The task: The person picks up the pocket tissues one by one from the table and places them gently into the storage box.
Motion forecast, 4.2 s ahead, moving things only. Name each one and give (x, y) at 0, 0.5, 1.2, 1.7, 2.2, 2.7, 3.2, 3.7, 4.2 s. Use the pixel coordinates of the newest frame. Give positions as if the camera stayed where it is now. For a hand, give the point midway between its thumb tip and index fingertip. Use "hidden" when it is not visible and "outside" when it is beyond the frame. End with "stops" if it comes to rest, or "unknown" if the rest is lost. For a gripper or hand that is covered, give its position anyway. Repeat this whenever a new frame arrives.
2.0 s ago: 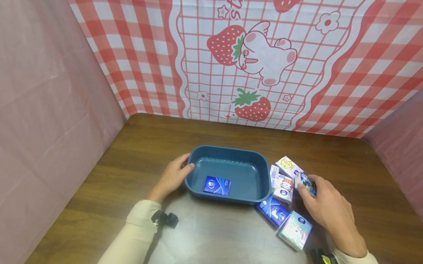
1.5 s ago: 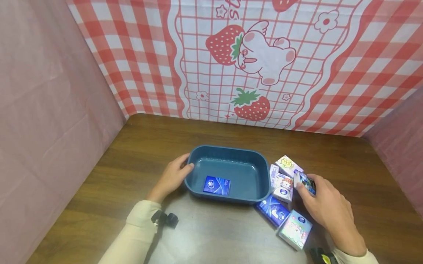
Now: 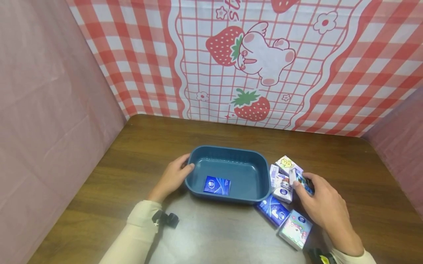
blue-green patterned tissue pack with black label: (302, 181) (301, 182) (299, 181) (298, 181) (298, 181) (298, 182) (296, 181) (294, 181) (289, 181)
right hand: (302, 177) (302, 176) (299, 176) (298, 177) (297, 177) (298, 177) (297, 177) (294, 177) (289, 179)

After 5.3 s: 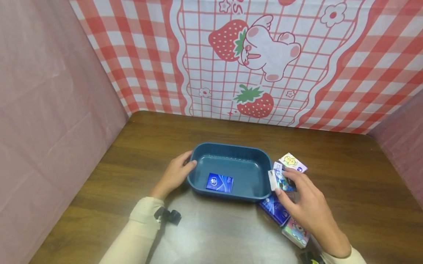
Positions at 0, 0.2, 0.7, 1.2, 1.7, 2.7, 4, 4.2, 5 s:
blue-green patterned tissue pack with black label: (283, 180) (281, 180) (278, 181) (273, 183) (269, 183) (257, 178) (253, 182) (253, 182) (248, 178)
right hand: (282, 181) (281, 183) (279, 185) (273, 187) (270, 186) (258, 183) (254, 186) stops

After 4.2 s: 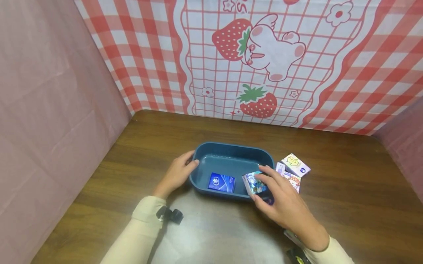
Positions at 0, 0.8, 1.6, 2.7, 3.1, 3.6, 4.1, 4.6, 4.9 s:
right hand: (257, 187) (257, 186) (261, 189) (272, 192) (275, 191) (285, 194) stops

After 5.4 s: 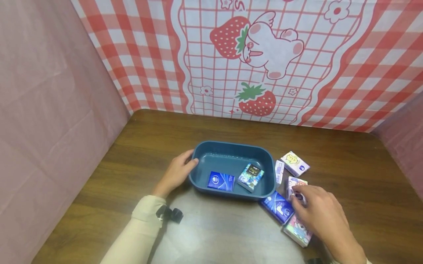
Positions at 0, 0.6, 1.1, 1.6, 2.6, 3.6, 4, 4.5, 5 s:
white tissue pack with orange-haired cartoon: (297, 188) (297, 188) (297, 188) (297, 188) (297, 188) (297, 187) (294, 186) (294, 184) (293, 179)
right hand: (295, 192) (294, 192) (294, 193) (294, 192) (297, 191) (300, 187) (299, 187) (303, 185) (302, 180)

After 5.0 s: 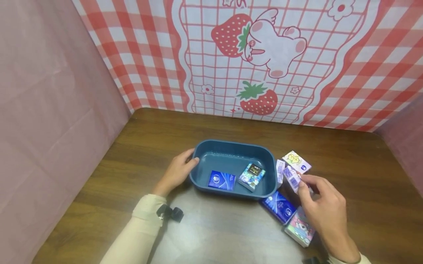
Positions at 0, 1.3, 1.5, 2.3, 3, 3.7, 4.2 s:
white tissue pack with orange-haired cartoon: (295, 179) (282, 174) (280, 174) (269, 174) (265, 175) stops
right hand: (304, 180) (292, 176) (291, 175) (278, 177) (271, 178) (268, 180) (269, 181)

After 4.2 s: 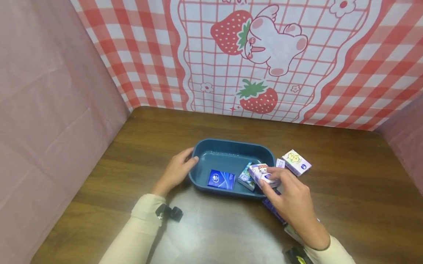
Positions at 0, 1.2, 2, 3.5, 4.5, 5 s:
right hand: (269, 180) (263, 184) (266, 180) (275, 190) (282, 195) (283, 198)

